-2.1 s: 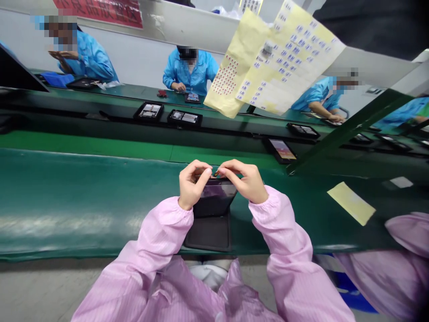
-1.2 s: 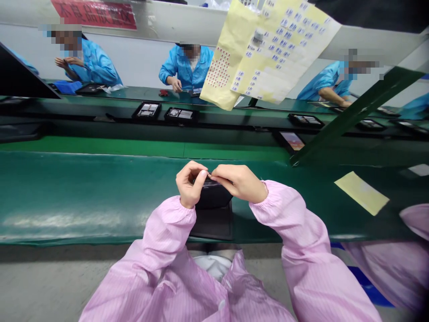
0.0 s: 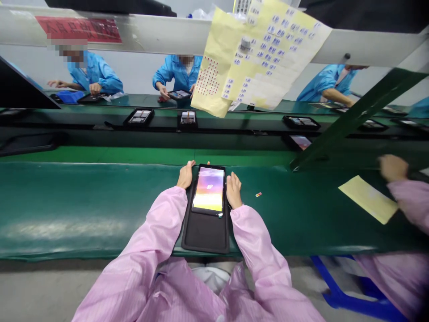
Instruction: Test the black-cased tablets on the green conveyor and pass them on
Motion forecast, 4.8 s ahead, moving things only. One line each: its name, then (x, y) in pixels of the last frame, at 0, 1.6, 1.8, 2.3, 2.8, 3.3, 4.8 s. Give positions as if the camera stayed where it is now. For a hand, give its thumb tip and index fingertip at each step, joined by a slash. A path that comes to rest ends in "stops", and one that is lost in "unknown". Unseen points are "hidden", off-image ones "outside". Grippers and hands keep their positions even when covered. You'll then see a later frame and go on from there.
right hand: (229, 179)/(231, 173) (234, 185)/(225, 181) (234, 185)/(225, 181) (223, 174)/(222, 171) (204, 166)/(206, 169) (203, 167)/(206, 169) (204, 192)/(206, 182)

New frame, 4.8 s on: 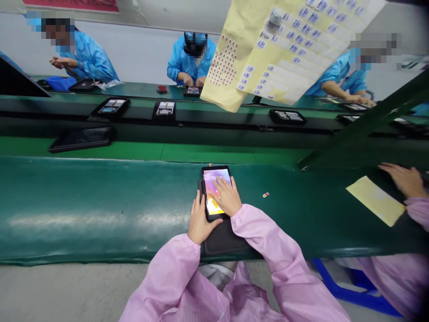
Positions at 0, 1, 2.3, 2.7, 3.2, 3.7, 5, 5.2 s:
black-cased tablet: (219, 194) (220, 194) (220, 194) (220, 196) (222, 188) (211, 199) (204, 215) (205, 216)
black-cased tablet: (83, 138) (83, 138) (115, 135) (121, 153) (115, 207) stops
right hand: (210, 192)/(212, 181) (235, 230)/(234, 213) (207, 224)/(234, 198) (213, 257)/(244, 224) (242, 216)/(264, 203) (250, 206)/(263, 196) (192, 225)/(194, 208) (187, 236)/(192, 214)

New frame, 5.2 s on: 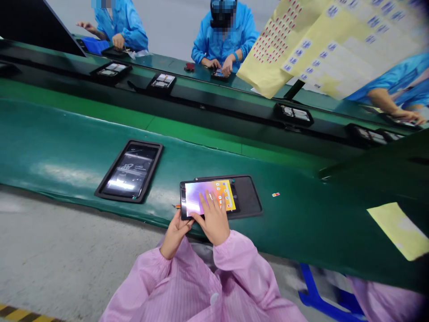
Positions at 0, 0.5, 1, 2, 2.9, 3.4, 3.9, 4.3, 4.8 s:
black-cased tablet: (210, 198) (209, 197) (210, 197) (210, 197) (211, 198) (217, 194) (233, 189) (234, 185) (233, 185)
small red and yellow test card: (176, 207) (176, 207) (176, 207) (176, 207) (176, 207) (176, 207) (176, 207) (230, 158) (228, 158)
left hand: (193, 222)/(188, 204) (192, 223)/(187, 204) (193, 222)/(189, 204) (193, 222)/(187, 204) (191, 228)/(185, 211) (187, 185)/(183, 175) (224, 155)/(227, 155) stops
right hand: (191, 211)/(199, 192) (200, 206)/(204, 193) (205, 231)/(209, 210) (203, 199)/(208, 186) (246, 200)/(255, 189) (240, 241)/(245, 224) (259, 183)/(255, 181) (232, 155)/(233, 158) (229, 156)/(231, 158)

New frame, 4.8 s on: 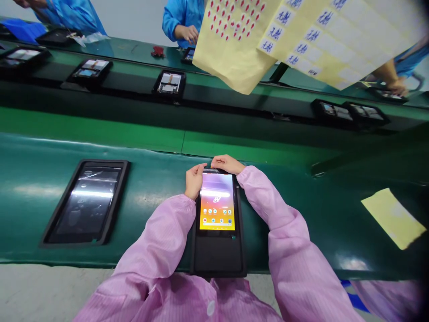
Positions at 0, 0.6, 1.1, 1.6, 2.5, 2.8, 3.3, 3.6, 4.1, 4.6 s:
black-cased tablet: (217, 203) (215, 210) (236, 256) (242, 269) (233, 253) (233, 232) (213, 152) hidden hidden hidden
black-cased tablet: (88, 202) (88, 202) (88, 202) (88, 202) (88, 202) (88, 202) (88, 202) (88, 202) (145, 205) (219, 209)
small red and yellow test card: (212, 165) (213, 165) (272, 195) (255, 233) (244, 235) (243, 227) (241, 209) (239, 209) (229, 206) (243, 206)
left hand: (203, 166)/(207, 164) (204, 167)/(210, 166) (211, 189)/(217, 191) (225, 205)/(232, 207) (200, 247)/(194, 216) (209, 213)/(187, 169) (230, 151)/(216, 137) (165, 157)/(139, 140) (118, 205)/(121, 192) (195, 211)/(196, 195)
right hand: (210, 167)/(213, 168) (209, 165)/(214, 166) (278, 192)/(275, 195) (270, 240)/(264, 241) (256, 239)/(248, 229) (250, 183)/(238, 176) (247, 204)/(245, 203) (246, 205)/(244, 203) (233, 206)/(231, 203) (250, 205)/(248, 205)

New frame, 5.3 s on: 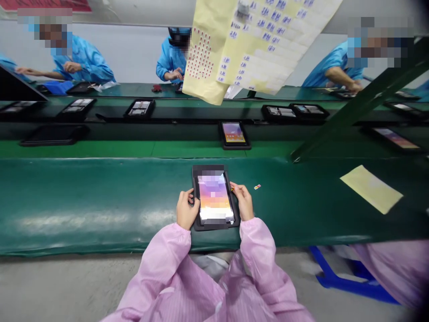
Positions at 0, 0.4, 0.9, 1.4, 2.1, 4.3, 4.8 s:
black-cased tablet: (214, 197) (215, 196) (215, 195) (216, 182) (214, 190) (209, 178) (210, 178)
black-cased tablet: (55, 135) (55, 135) (55, 135) (55, 135) (55, 135) (55, 135) (110, 129)
small red and yellow test card: (232, 187) (232, 187) (233, 186) (254, 173) (208, 161) (201, 151) (201, 151)
left hand: (195, 199)/(194, 190) (202, 174)/(198, 171) (205, 159)/(204, 170) (199, 148)/(201, 158) (204, 157)/(204, 160) (184, 154)/(186, 153) (131, 137)/(123, 136)
right hand: (235, 186)/(234, 190) (236, 185)/(234, 187) (240, 185)/(237, 187) (261, 176)/(257, 175) (213, 163)/(211, 166) (216, 166)/(222, 153) (215, 156)/(225, 138)

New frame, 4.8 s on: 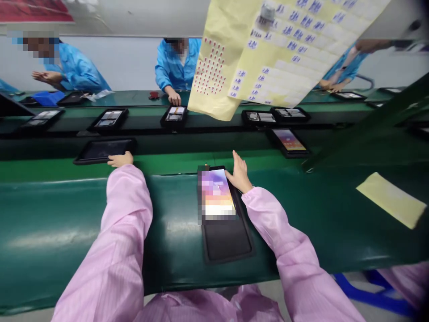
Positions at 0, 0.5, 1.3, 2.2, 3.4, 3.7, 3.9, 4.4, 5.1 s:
black-cased tablet: (105, 149) (117, 147) (137, 222) (106, 219) stops
left hand: (129, 154)/(120, 153) (143, 152)/(132, 153) (112, 268)/(104, 266) (151, 204)/(150, 197) (196, 166)/(198, 176) (196, 166)/(198, 175) (196, 166)/(199, 175) (197, 164)/(199, 171) (183, 182)/(193, 179)
right hand: (222, 173)/(232, 152) (244, 207)/(252, 194) (250, 212)/(253, 202) (231, 209)/(226, 201) (233, 187)/(228, 178) (223, 188)/(221, 179) (210, 189)/(212, 178) (231, 199)/(232, 187) (236, 207)/(245, 188)

